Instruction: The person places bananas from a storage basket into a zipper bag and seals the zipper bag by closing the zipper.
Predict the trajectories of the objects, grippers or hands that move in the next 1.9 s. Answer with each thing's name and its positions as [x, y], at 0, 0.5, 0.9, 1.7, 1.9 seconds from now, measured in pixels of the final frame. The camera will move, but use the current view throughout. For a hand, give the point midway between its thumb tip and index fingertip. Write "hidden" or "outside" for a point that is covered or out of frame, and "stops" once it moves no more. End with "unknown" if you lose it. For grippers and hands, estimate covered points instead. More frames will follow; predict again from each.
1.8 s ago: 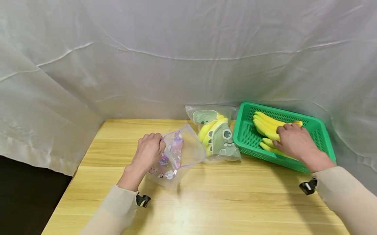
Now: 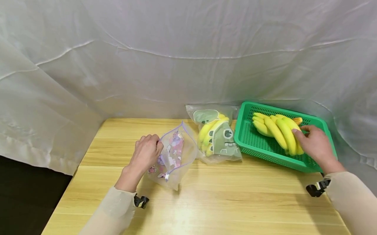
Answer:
bunch of yellow bananas: [285, 134] [282, 133] [282, 133] [275, 117] [260, 116]
right hand: [299, 128] [290, 130] [290, 131] [284, 124] [273, 124]

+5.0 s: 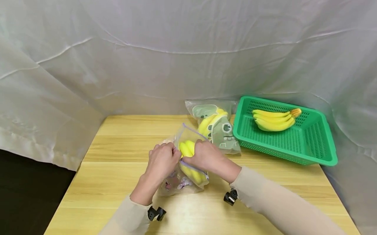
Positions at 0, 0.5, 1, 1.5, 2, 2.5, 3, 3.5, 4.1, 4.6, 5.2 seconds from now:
clear zipper bag with purple zipper and cartoon print: [184, 164] [184, 166] [184, 168] [184, 169] [187, 168] [185, 160] [187, 157] [191, 161] [189, 163] [188, 164] [189, 159]
left hand: [176, 154] [175, 153] [171, 155] [175, 156] [172, 156] [169, 147] [171, 143] [170, 148] stops
right hand: [191, 157] [191, 157] [189, 160] [188, 157] [204, 146] [207, 144] [214, 141] [214, 144] [215, 146] [207, 138] [202, 126]

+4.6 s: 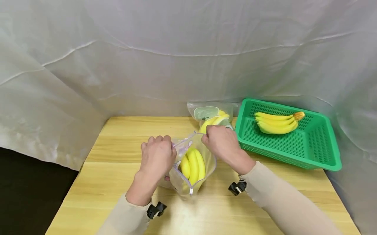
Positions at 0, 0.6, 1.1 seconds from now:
clear zipper bag with purple zipper and cartoon print: [188, 167] [190, 162] [191, 159]
bunch of yellow bananas: [193, 166] [195, 159] [196, 156]
right hand: [208, 140] [203, 128] [203, 131]

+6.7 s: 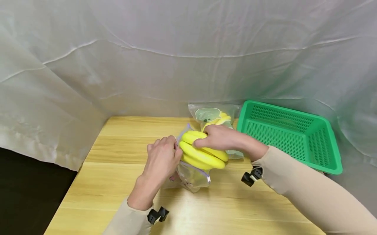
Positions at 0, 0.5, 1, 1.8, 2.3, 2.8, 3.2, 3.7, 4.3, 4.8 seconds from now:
clear zipper bag with purple zipper and cartoon print: hidden [188, 171] [186, 170] [177, 168] [177, 168] [175, 168] [172, 168] [172, 168] [175, 171] [176, 171]
bunch of yellow bananas: hidden [192, 152] [188, 147] [176, 147] [176, 147] [173, 146] [171, 146] [173, 144] [176, 145] [177, 147]

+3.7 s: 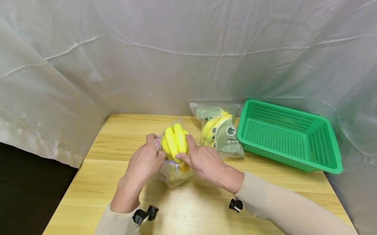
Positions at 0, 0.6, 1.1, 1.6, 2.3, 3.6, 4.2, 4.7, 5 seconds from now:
clear zipper bag with purple zipper and cartoon print: [174, 166] [177, 170] [178, 170] [178, 167] [171, 168] [184, 169] [183, 165] [185, 160] [185, 159]
bunch of yellow bananas: [177, 173] [180, 177] [179, 178] [182, 177] [175, 178] [188, 178] [185, 171] [186, 169] [187, 167]
bunch of yellow bananas: [176, 143] [178, 143] [179, 146] [180, 148] [177, 151] [182, 150] [181, 149] [185, 144] [187, 143]
left hand: [160, 144] [166, 150] [165, 143] [170, 134] [163, 132] [158, 135] [155, 140] [163, 123] [173, 120]
right hand: [183, 146] [187, 151] [187, 150] [184, 150] [186, 164] [205, 159] [213, 158] [212, 152] [212, 151]

